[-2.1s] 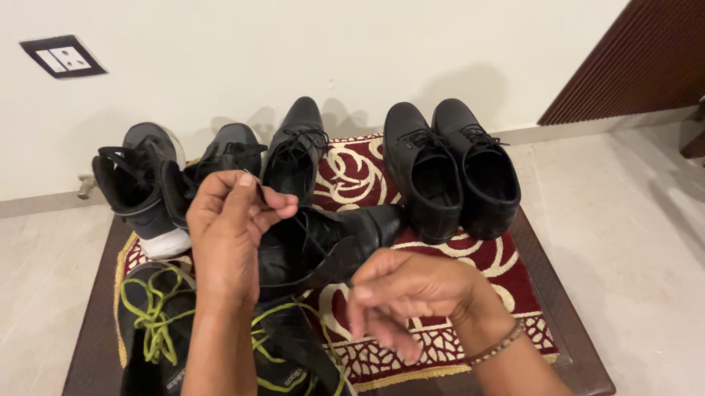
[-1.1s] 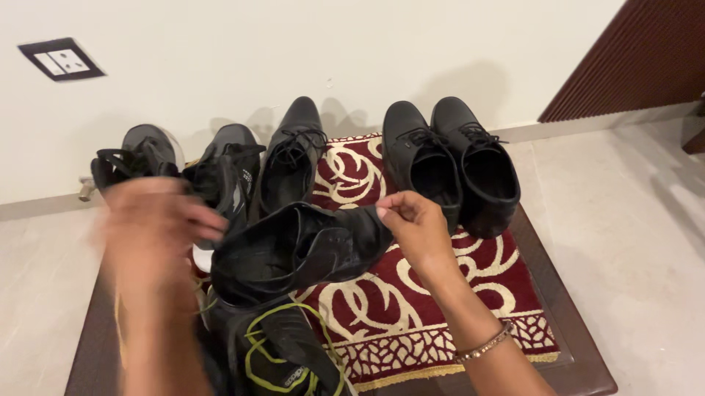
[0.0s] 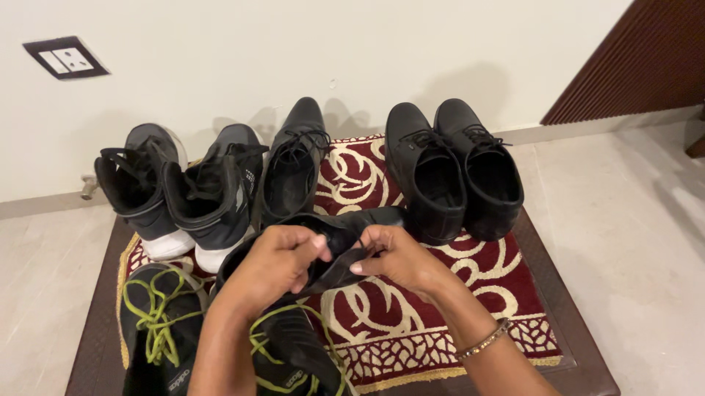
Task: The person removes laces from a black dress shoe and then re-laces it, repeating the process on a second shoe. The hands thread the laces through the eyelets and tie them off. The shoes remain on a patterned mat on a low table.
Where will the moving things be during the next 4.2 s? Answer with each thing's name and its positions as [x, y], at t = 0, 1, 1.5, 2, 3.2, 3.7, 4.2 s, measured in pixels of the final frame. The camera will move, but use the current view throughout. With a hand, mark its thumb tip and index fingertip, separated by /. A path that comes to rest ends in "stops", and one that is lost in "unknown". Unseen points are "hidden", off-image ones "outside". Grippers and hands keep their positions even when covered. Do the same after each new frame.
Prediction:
black leather dress shoe: [319, 253] [332, 255] [330, 259] [337, 270] [349, 273] [344, 283] [348, 279]
thin black shoelace: [350, 244] [329, 219] [333, 221] [349, 220] [369, 216] [522, 207] [439, 206]
left hand: [323, 242]/[324, 263] [319, 219]/[307, 184] [320, 229]/[313, 193] [342, 228]/[325, 188] [301, 236]/[297, 198] [360, 257]/[352, 220] [346, 226]/[338, 229]
right hand: [353, 269]/[355, 260] [339, 227]/[336, 207] [348, 215]/[349, 216] [359, 221]/[359, 233] [438, 172]/[427, 179] [678, 130]/[671, 146] [597, 132]/[588, 124]

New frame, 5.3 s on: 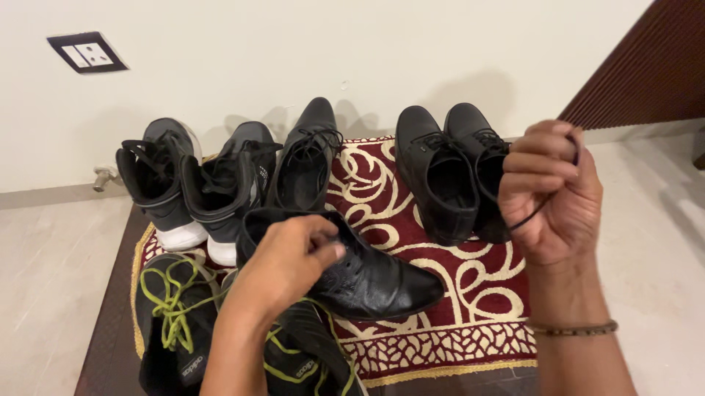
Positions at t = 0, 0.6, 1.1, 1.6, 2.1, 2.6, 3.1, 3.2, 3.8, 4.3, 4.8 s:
black leather dress shoe: [347, 273] [328, 238] [331, 253] [336, 255] [333, 259] [334, 258] [314, 259] [311, 259] [311, 256] [341, 262] [336, 254]
thin black shoelace: [512, 228] [352, 222] [351, 238] [350, 239] [349, 236] [343, 233] [306, 213] [270, 217] [168, 211] [362, 210] [431, 169]
left hand: [339, 251]/[334, 232] [326, 224]/[319, 212] [337, 236]/[333, 227] [338, 236]/[336, 230] [331, 251]/[341, 242] [330, 234]/[332, 233] [211, 192]/[225, 195] [149, 181]/[165, 203] outside/[36, 220] [351, 206]/[353, 199] [341, 227]/[335, 220]
right hand: [557, 131]/[556, 142] [362, 224]/[355, 218] [361, 240]/[357, 241] [358, 238]/[355, 239] [357, 255]/[355, 236] [350, 266]/[353, 241] [361, 257]/[371, 200] [361, 258]/[370, 201] [354, 271]/[352, 219] [359, 231]/[344, 211] [521, 137]/[492, 131]

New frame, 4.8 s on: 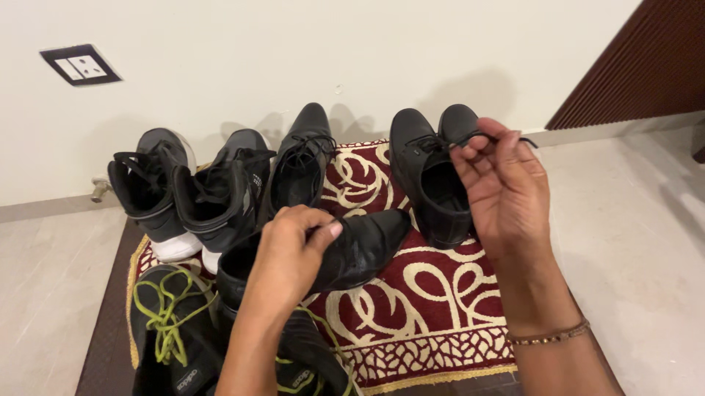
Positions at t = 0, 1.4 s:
black leather dress shoe: [331, 255] [344, 250]
thin black shoelace: [424, 167] [366, 194]
left hand: [335, 228]/[329, 221] [329, 208]/[327, 199]
right hand: [514, 132]/[484, 127] [398, 182]/[392, 187]

